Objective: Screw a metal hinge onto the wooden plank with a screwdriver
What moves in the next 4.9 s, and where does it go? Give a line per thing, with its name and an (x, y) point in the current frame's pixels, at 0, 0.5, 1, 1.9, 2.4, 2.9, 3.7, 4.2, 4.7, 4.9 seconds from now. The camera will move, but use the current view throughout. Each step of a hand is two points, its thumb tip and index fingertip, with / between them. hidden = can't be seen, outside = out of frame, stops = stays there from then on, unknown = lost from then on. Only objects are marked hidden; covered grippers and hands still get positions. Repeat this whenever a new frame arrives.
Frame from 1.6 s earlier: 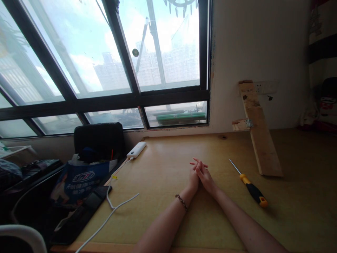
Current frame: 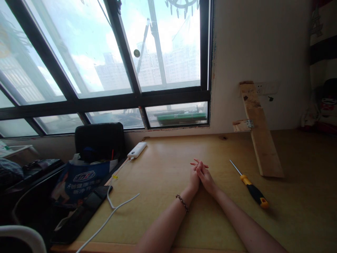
wooden plank with metal hinge and small block: (261, 133) (261, 133) (261, 133) (261, 133) (261, 133) (261, 133) (258, 132) (256, 132) (259, 127) (258, 141)
right hand: (198, 168)/(195, 159) (198, 168)/(194, 159) (198, 168)/(195, 159) (198, 168)/(194, 159) (197, 167)/(195, 159) (204, 164)/(205, 156) (275, 151)/(271, 159) (279, 152)/(273, 159) (282, 152)/(275, 158) (280, 166)/(266, 170)

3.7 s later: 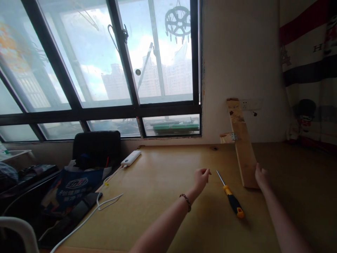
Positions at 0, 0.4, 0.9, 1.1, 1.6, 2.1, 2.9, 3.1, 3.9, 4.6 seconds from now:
wooden plank with metal hinge and small block: (243, 145) (242, 145) (241, 140) (237, 153) (197, 179) (182, 179) (182, 180) (182, 181) (185, 181) (185, 182)
yellow and black screwdriver: (231, 197) (231, 197) (231, 197) (231, 197) (231, 197) (231, 197) (231, 197) (231, 197) (230, 197) (192, 143)
left hand: (209, 169)/(212, 176) (237, 167)/(232, 162) (236, 167)/(230, 160) (230, 174)/(227, 163) (192, 197)/(190, 187) (177, 196)/(174, 188) (178, 194)/(176, 187) (178, 194)/(177, 188) (172, 167)/(176, 166) (174, 165)/(176, 165)
right hand: (257, 163)/(255, 171) (260, 164)/(257, 171) (259, 164)/(256, 170) (254, 177)/(246, 181) (210, 196)/(205, 204) (189, 191)/(186, 203) (188, 194)/(185, 205) (189, 197)/(188, 203) (228, 200)/(232, 195) (192, 137)/(196, 139)

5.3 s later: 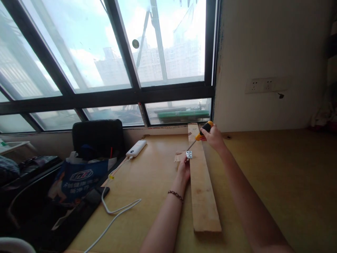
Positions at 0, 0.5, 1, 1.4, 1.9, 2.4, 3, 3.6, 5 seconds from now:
yellow and black screwdriver: (202, 134) (200, 134) (195, 135) (193, 136) (194, 137) (196, 136) (194, 136) (195, 136) (198, 136)
right hand: (202, 128)/(206, 127) (198, 129)/(203, 128) (191, 133)/(198, 129) (189, 135)/(195, 130) (190, 138)/(193, 132) (191, 133)/(200, 129) (190, 135)/(198, 129) (193, 137)/(200, 130) (195, 133)/(202, 129)

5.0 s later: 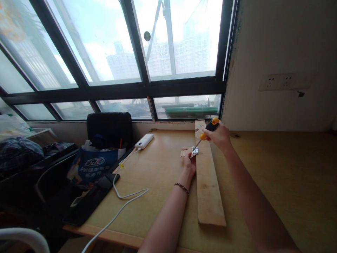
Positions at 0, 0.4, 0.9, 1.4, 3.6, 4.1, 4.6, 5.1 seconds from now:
yellow and black screwdriver: (207, 131) (207, 132) (204, 133) (203, 133) (205, 131) (213, 125) (230, 168) (229, 170)
right hand: (203, 129)/(211, 125) (203, 129)/(211, 126) (201, 133)/(206, 127) (198, 132)/(203, 125) (200, 134)/(207, 125) (208, 125)/(218, 121) (237, 172)/(226, 166) (236, 172)/(223, 167)

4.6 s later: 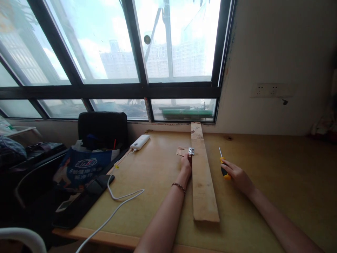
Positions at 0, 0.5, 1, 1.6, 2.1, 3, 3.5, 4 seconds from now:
right hand: (230, 171)/(220, 166) (229, 172)/(218, 167) (229, 172)/(218, 167) (233, 174)/(218, 165) (219, 163)/(216, 154) (190, 157)/(191, 142) (189, 157)/(190, 146) (188, 158)/(191, 146)

